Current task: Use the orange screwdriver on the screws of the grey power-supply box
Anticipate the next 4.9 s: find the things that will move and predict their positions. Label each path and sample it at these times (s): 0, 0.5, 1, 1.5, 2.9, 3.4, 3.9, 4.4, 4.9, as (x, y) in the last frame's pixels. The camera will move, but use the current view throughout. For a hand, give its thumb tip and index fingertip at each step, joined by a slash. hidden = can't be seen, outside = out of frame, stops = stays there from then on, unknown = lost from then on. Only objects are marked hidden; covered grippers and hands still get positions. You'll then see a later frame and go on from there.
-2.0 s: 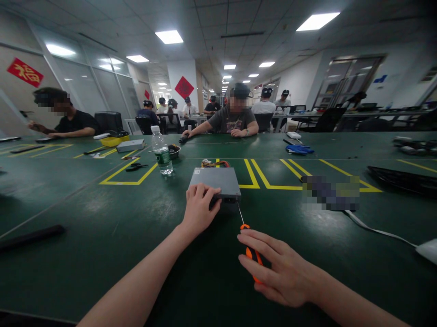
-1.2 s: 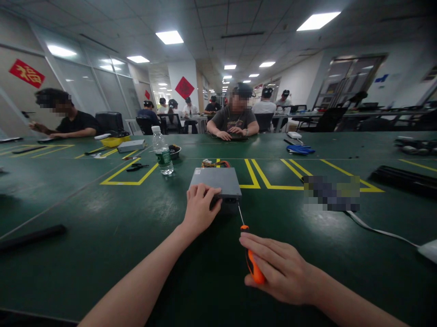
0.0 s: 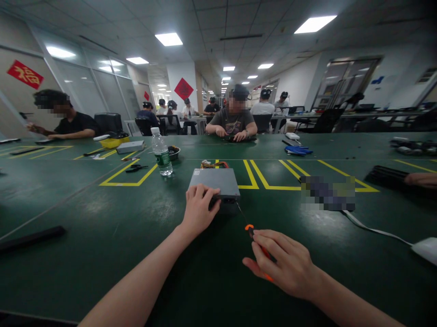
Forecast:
orange and black screwdriver: (256, 240) (252, 240) (248, 242) (250, 241) (234, 244) (229, 244) (229, 241) (233, 241) (225, 241)
right hand: (251, 259)/(253, 251) (251, 253)/(253, 246) (242, 252)/(252, 248) (251, 239)/(248, 248) (231, 230)/(225, 246) (225, 232)/(220, 248) (227, 230)/(220, 244) (227, 232)/(231, 241) (219, 227)/(219, 238)

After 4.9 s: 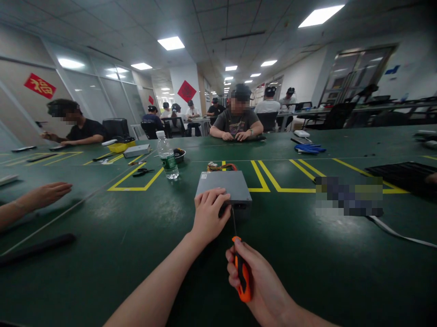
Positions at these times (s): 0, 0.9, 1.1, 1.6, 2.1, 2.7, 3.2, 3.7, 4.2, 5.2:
right hand: (231, 237)/(232, 249) (237, 240)/(235, 250) (240, 240)/(229, 247) (240, 240)/(236, 250) (239, 240)/(238, 251) (239, 241)/(233, 250) (242, 239)/(233, 249) stops

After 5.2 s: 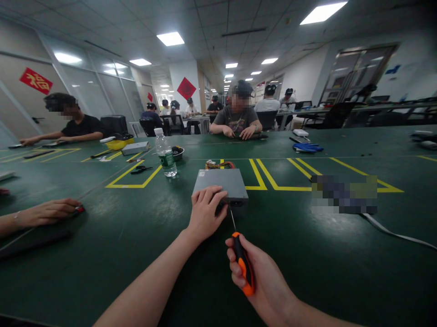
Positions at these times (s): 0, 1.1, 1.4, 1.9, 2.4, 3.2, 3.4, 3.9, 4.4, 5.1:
orange and black screwdriver: (239, 247) (234, 242) (236, 245) (235, 248) (259, 250) (259, 244) (260, 244) (258, 247) stops
left hand: (224, 206)/(226, 194) (230, 212)/(235, 211) (222, 207)/(226, 189) (224, 204)/(226, 193) (224, 204)/(225, 192) (220, 205)/(223, 198) (223, 206)/(219, 213) (229, 214)/(219, 223) (224, 207)/(223, 194) (224, 207)/(224, 194)
right hand: (239, 236)/(227, 243) (247, 288)/(230, 294) (238, 280)/(230, 275) (243, 271)/(228, 265) (259, 274)/(249, 270) (260, 266)/(250, 264) (262, 266)/(253, 263) (264, 281)/(252, 264) (257, 283)/(248, 268) (259, 280)/(248, 272)

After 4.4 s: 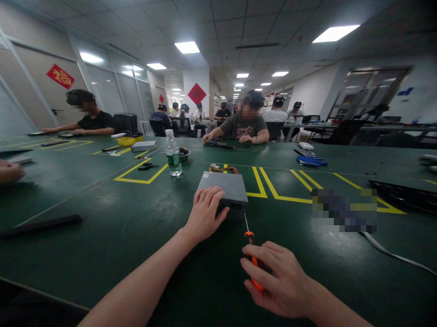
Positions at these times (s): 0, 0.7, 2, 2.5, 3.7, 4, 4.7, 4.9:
orange and black screwdriver: (252, 247) (251, 247) (256, 244) (256, 245) (248, 245) (244, 240) (237, 245) (238, 244)
right hand: (251, 279)/(243, 266) (253, 277)/(243, 269) (254, 263)/(251, 256) (251, 263)/(250, 256) (247, 257)/(241, 251) (245, 252)/(239, 247) (236, 257)/(229, 257) (229, 259)/(232, 244)

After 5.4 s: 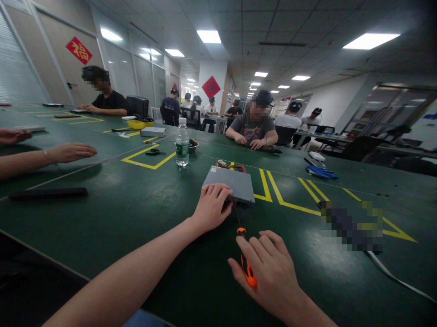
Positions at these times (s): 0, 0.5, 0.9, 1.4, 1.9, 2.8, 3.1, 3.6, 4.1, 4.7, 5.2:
left hand: (230, 204)/(233, 194) (229, 204)/(233, 194) (228, 206)/(233, 194) (227, 212)/(233, 193) (224, 211)/(233, 193) (225, 210)/(233, 193) (226, 209)/(233, 193) (226, 209)/(233, 193) (228, 203)/(232, 193) stops

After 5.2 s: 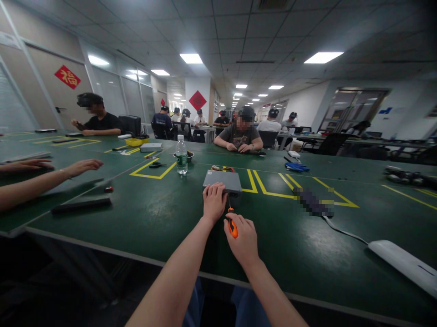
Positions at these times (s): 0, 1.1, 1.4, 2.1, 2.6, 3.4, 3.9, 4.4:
orange and black screwdriver: (231, 216) (310, 193) (337, 176) (244, 223) (247, 221) stops
right hand: (229, 222)/(226, 218) (305, 199)/(305, 193) (327, 182)/(330, 173) (244, 236)/(240, 231) (246, 229)/(244, 228) stops

